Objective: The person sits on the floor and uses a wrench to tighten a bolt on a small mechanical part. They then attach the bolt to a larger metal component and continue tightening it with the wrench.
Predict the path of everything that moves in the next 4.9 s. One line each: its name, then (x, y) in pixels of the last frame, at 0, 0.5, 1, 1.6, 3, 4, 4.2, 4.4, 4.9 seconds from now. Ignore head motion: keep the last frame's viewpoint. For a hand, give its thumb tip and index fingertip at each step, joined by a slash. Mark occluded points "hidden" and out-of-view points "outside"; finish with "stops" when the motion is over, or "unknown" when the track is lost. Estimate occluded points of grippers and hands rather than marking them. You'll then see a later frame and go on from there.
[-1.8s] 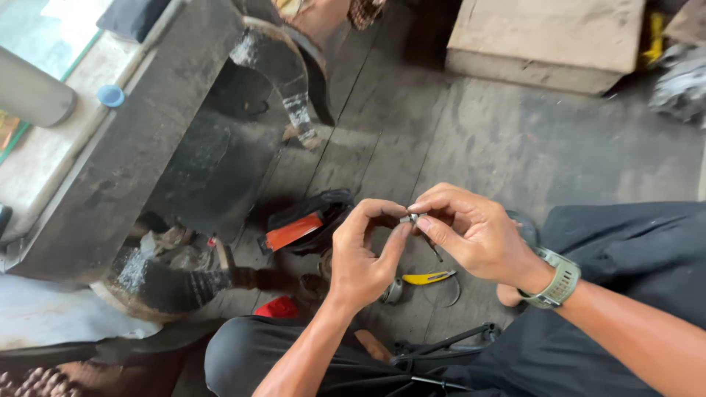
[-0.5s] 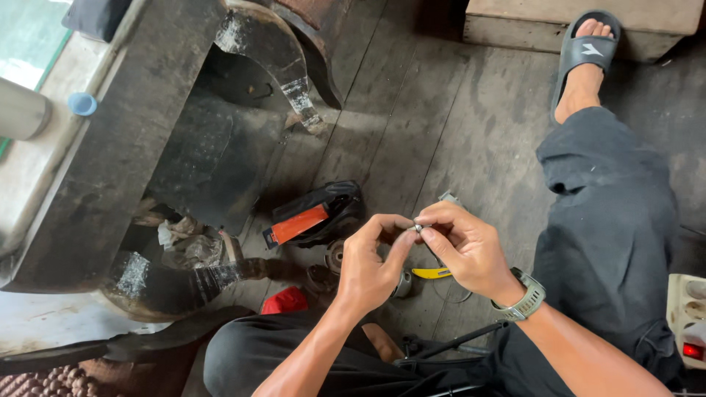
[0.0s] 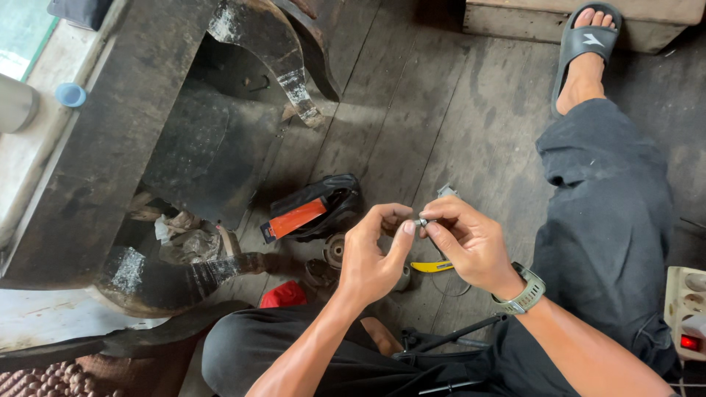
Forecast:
small silver wrench: hidden hidden hidden hidden (416, 226) (443, 208) (439, 204) (430, 206) (421, 204)
small metal bolt: (419, 223) (422, 220) (422, 220) (421, 219) (399, 208) (413, 228) (411, 237) (408, 247) (403, 246)
left hand: (410, 224)/(409, 212) (414, 222)/(418, 214) (415, 220)/(418, 214) (420, 224)/(419, 212) (393, 213)/(391, 206) (409, 230)/(411, 225) (408, 233)/(412, 230) (406, 245)/(408, 243) (400, 244)/(403, 240)
right hand: (431, 226)/(423, 215) (432, 223)/(426, 213) (431, 222)/(425, 212) (431, 222)/(425, 212) (413, 239)/(416, 212) (436, 214)/(426, 206) (433, 210)/(423, 208) (424, 206)/(418, 218) (417, 205)/(417, 220)

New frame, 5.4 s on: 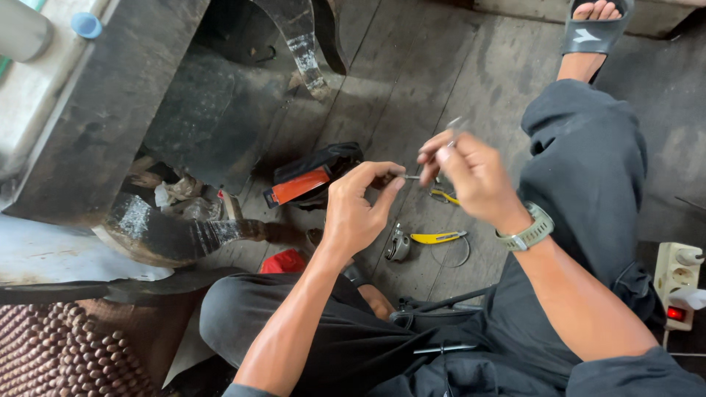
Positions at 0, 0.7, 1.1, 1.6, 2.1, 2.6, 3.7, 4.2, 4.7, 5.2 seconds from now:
small silver wrench: (443, 152) (459, 146) (477, 144) (495, 137) (474, 151) (435, 188) (429, 195) (429, 198) (432, 193) (432, 191)
small metal bolt: (409, 176) (435, 151) (450, 145) (472, 137) (452, 155) (412, 200) (407, 202) (404, 208) (407, 203) (409, 201)
metal brake caliper: (398, 245) (398, 245) (398, 245) (402, 230) (407, 204) (390, 198) stops
left hand: (398, 177)/(402, 167) (414, 171)/(405, 178) (407, 251)/(377, 233) (411, 245)/(386, 232) (399, 243)/(386, 191) (393, 238)/(378, 194) (392, 232)/(383, 192) (394, 234)/(385, 195) stops
right hand: (442, 148)/(425, 153) (437, 154)/(441, 149) (453, 152)/(461, 142) (471, 144)/(469, 131) (451, 159)/(448, 146) (419, 200)/(418, 194) (417, 207)/(413, 202) (415, 200)/(424, 211) (418, 202)/(417, 200) (415, 201)/(417, 200)

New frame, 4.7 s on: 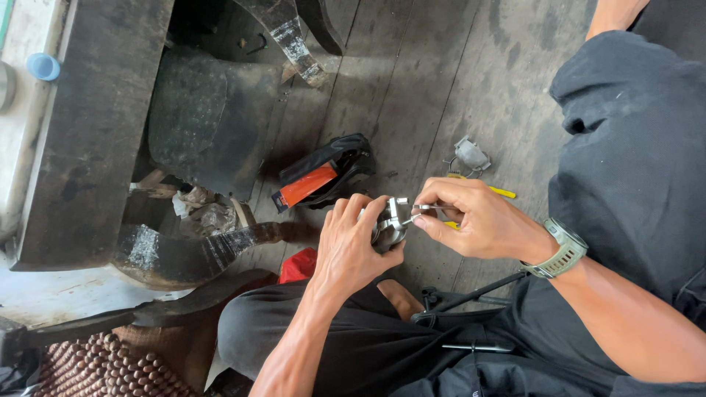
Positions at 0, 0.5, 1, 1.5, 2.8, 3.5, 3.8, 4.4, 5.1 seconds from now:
small silver wrench: (437, 207) (437, 205) (438, 194) (440, 168) (433, 171) (436, 192) (436, 201) (436, 168) (440, 178)
small metal bolt: (409, 221) (412, 218) (410, 214) (385, 187) (392, 188) (400, 186) stops
left hand: (400, 245)/(386, 204) (405, 249)/(385, 208) (416, 246)/(385, 213) (415, 231)/(396, 213) (421, 238)/(397, 186) (425, 228)/(376, 183) (415, 215)/(378, 184) (424, 228)/(406, 193) (422, 227)/(400, 199)
right hand: (422, 218)/(421, 217) (419, 217)/(420, 217) (422, 201)/(414, 198) (442, 178)/(435, 147) (440, 174)/(452, 156) (426, 196)/(423, 188) (426, 205)/(419, 198) (449, 158)/(432, 150) (444, 178)/(426, 173)

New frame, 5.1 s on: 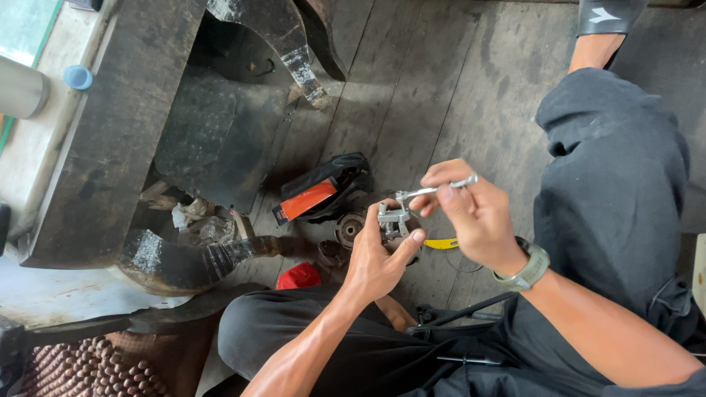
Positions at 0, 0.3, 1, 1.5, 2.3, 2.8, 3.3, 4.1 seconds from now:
right hand: (442, 188)/(425, 184) (440, 205)/(423, 200) (448, 173)/(432, 177) (451, 173)/(433, 177) (454, 167)/(440, 174) (446, 171)/(434, 178) (455, 170)/(436, 178) (459, 165)/(442, 170)

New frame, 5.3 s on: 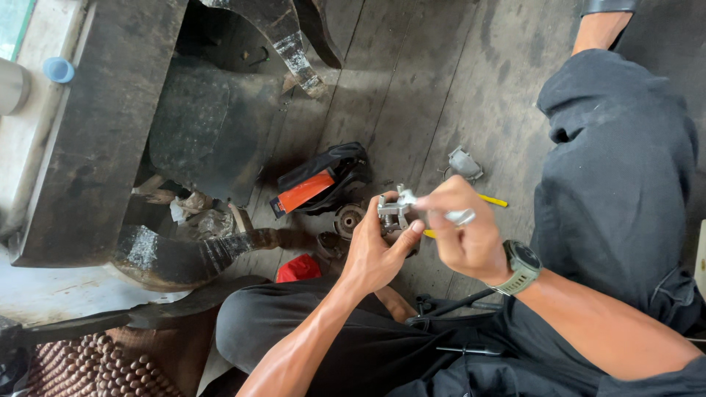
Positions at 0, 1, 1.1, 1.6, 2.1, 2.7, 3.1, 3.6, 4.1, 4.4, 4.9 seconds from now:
small silver wrench: (438, 210) (431, 180) (430, 180) (438, 209) (435, 175) (439, 180) (455, 179) (431, 180) (437, 176) (417, 225) (436, 174)
right hand: (434, 208)/(416, 199) (443, 160)/(426, 174) (444, 160)/(426, 174) (427, 204)/(413, 200) (448, 157)/(431, 170) (440, 172)/(424, 180) (461, 170)/(439, 179) (443, 161)/(427, 174) (443, 160)/(421, 172) (403, 233)/(397, 225) (446, 160)/(429, 170)

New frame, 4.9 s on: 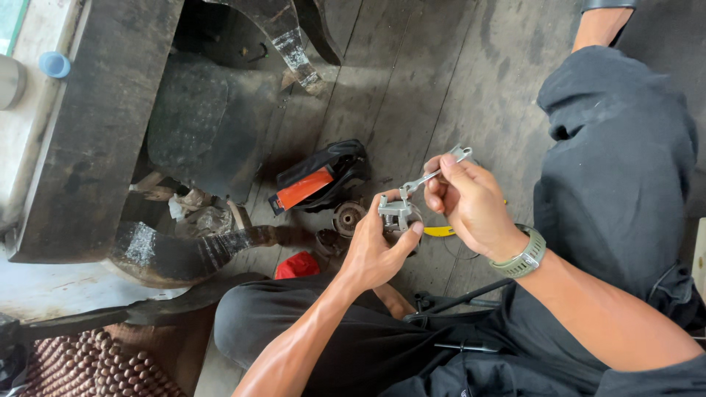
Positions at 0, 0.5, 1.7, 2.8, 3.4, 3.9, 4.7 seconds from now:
small silver wrench: (436, 172) (438, 178) (437, 174) (464, 135) (437, 159) (436, 157) (425, 205)
small metal bolt: (404, 193) (402, 192) (409, 190) (391, 181) (396, 182) (406, 180) (409, 176)
left hand: (418, 230)/(407, 199) (420, 229)/(405, 201) (426, 222)/(406, 198) (415, 215)/(397, 186) (405, 231)/(390, 187) (412, 227)/(399, 186) (417, 222)/(397, 181)
right hand: (445, 158)/(428, 168) (437, 173)/(421, 180) (445, 165)/(429, 171) (481, 124)/(456, 130) (455, 142)/(430, 153) (455, 139)/(432, 151) (403, 202)/(399, 192)

